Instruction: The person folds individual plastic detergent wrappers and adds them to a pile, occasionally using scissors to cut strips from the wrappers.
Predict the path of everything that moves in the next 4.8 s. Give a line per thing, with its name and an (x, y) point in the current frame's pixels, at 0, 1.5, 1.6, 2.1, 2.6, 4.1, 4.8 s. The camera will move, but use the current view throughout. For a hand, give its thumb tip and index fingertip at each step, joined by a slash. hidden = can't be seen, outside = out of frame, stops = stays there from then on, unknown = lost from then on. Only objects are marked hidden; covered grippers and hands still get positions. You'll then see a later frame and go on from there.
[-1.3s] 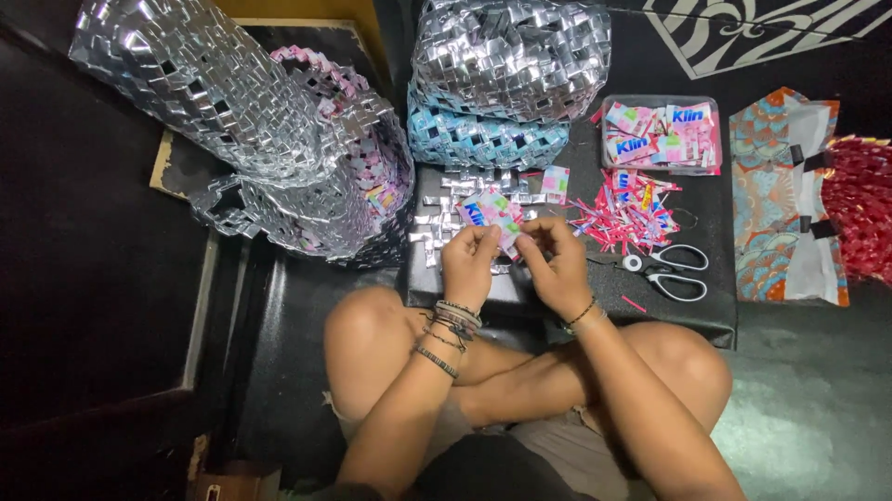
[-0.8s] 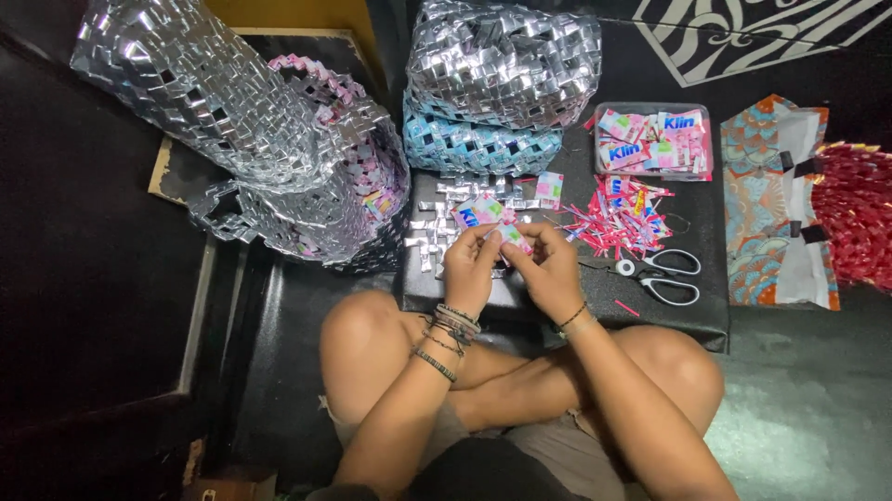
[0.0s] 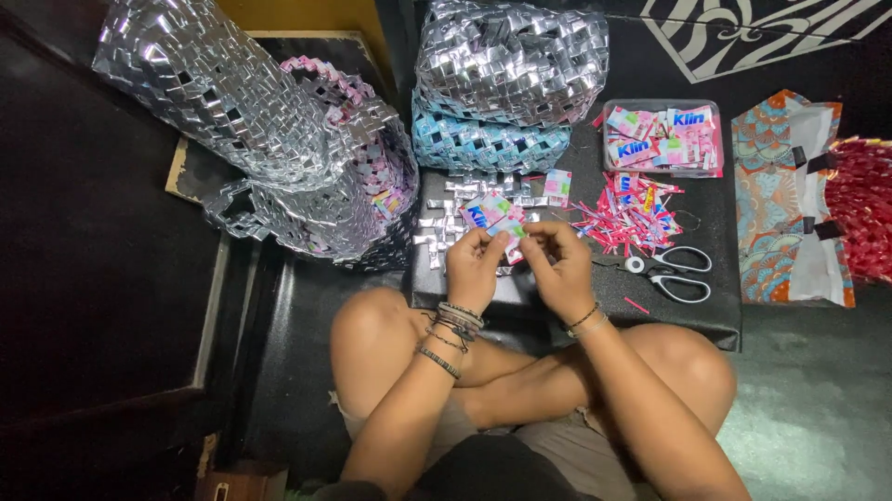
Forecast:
left hand: (504, 235)/(499, 253) (505, 248)/(497, 233) (503, 241)/(496, 231) (515, 237)/(505, 242) (507, 242)/(509, 245) (510, 253)/(510, 249) (489, 257)/(498, 263)
right hand: (523, 240)/(527, 229) (503, 273)/(519, 256) (506, 270)/(517, 246) (529, 243)/(533, 223) (528, 245)/(523, 239) (526, 255)/(522, 225) (521, 261)/(519, 240)

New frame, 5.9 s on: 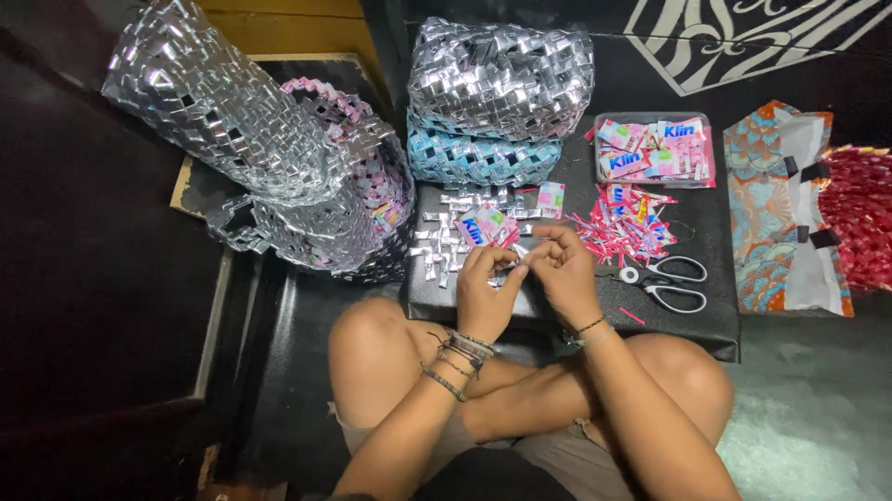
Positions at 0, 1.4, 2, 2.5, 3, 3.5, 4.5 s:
left hand: (525, 271)/(515, 262) (508, 258)/(508, 267) (521, 263)/(506, 258) (508, 255)/(512, 270) (509, 254)/(513, 259) (505, 256)/(515, 266) (523, 270)/(518, 287)
right hand: (527, 259)/(535, 231) (520, 269)/(517, 239) (517, 262)/(522, 227) (514, 265)/(518, 229) (524, 265)/(520, 232) (516, 267)/(509, 240) (537, 258)/(536, 222)

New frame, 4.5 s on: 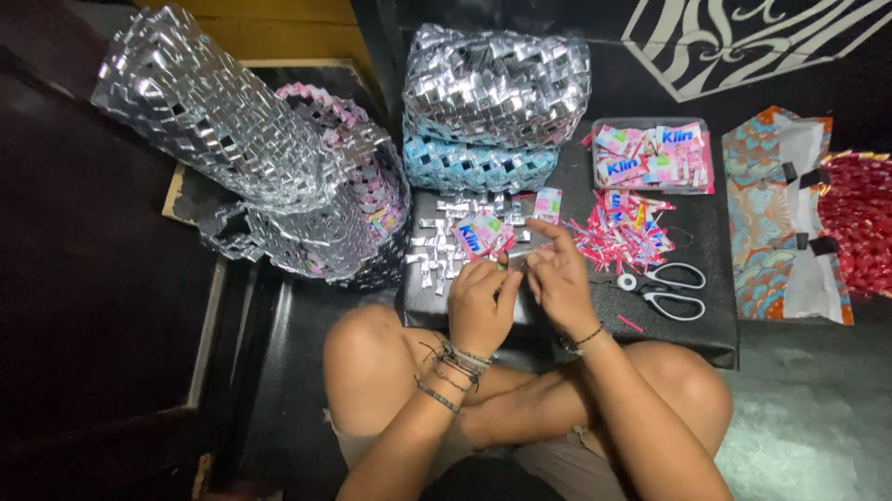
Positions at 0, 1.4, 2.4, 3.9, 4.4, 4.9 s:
left hand: (519, 272)/(514, 289) (496, 257)/(480, 250) (504, 248)/(501, 252) (509, 242)/(521, 234) (505, 258)/(512, 254) (515, 262)/(520, 250)
right hand: (534, 259)/(532, 222) (519, 263)/(517, 225) (518, 254)/(518, 242) (550, 238)/(534, 226) (545, 258)/(533, 250) (538, 263)/(529, 269)

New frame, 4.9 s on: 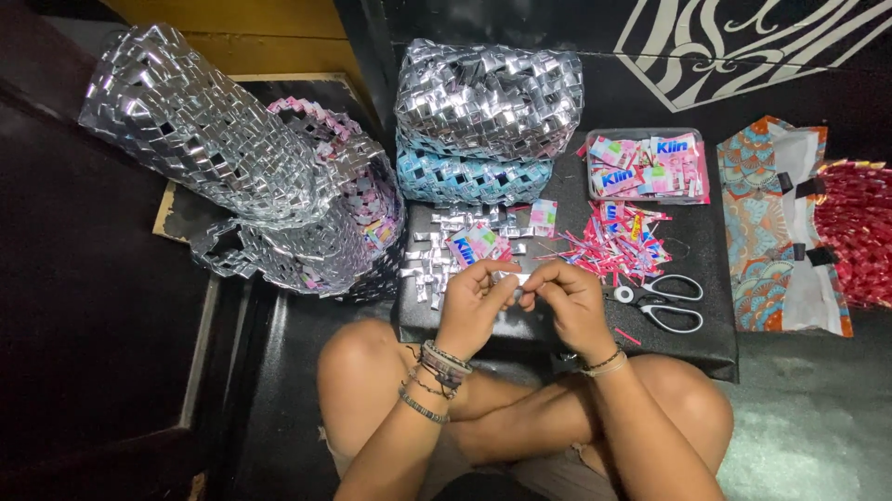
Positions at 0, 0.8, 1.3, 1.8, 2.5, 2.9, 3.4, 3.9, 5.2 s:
pink and silver wrapper piece: (520, 280) (515, 277) (520, 275) (518, 270) (520, 268) (518, 274) (516, 279) (508, 280) (509, 266)
left hand: (513, 281)/(518, 269) (501, 269)/(516, 276) (511, 272)/(515, 285) (505, 268)/(511, 279) (502, 267)/(508, 277) (512, 271)/(516, 275) (499, 272)/(510, 282) (492, 272)/(503, 284) (503, 283)/(505, 270)
right hand: (536, 282)/(527, 287) (528, 270)/(531, 272) (535, 260)/(531, 272) (534, 262)/(530, 277) (542, 259)/(526, 285) (520, 270)/(519, 282) (534, 264)/(523, 289) (527, 267)/(517, 295) (528, 271)/(531, 243)

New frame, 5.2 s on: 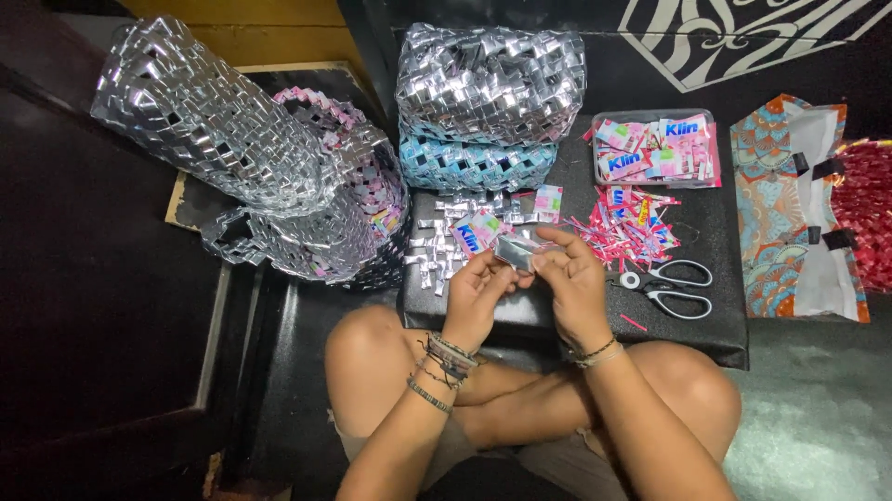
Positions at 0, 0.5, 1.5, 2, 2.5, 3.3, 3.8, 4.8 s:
pink and silver wrapper piece: (516, 253) (503, 263) (493, 269) (487, 321) (494, 366) (549, 387) (549, 371) (526, 390)
left hand: (510, 271)/(512, 257) (496, 265)/(503, 262) (488, 265)/(499, 277) (465, 310)/(487, 303) (475, 349)/(483, 345) (534, 369)/(542, 375) (542, 358)/(542, 361) (527, 390)/(523, 384)
right hand: (535, 258)/(539, 230) (525, 272)/(528, 258) (509, 280)/(510, 277) (499, 321)/(499, 331) (500, 369)/(503, 353) (570, 385)/(566, 364) (569, 367)/(561, 359) (537, 401)/(535, 379)

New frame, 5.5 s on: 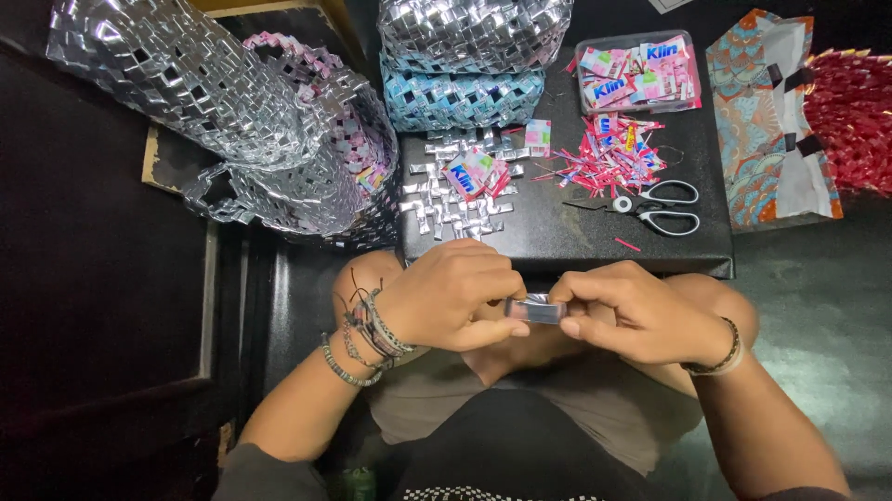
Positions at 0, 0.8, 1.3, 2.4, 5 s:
pink and silver wrapper piece: (535, 309) (529, 273) (541, 263) (536, 268) (493, 258)
left hand: (528, 321)/(504, 302) (543, 271)/(539, 262) (539, 264)/(539, 259) (527, 259)/(528, 266) (475, 247)/(486, 248)
right hand: (562, 322)/(570, 322) (543, 276)/(548, 278) (545, 269)/(543, 273) (549, 268)/(548, 276) unknown

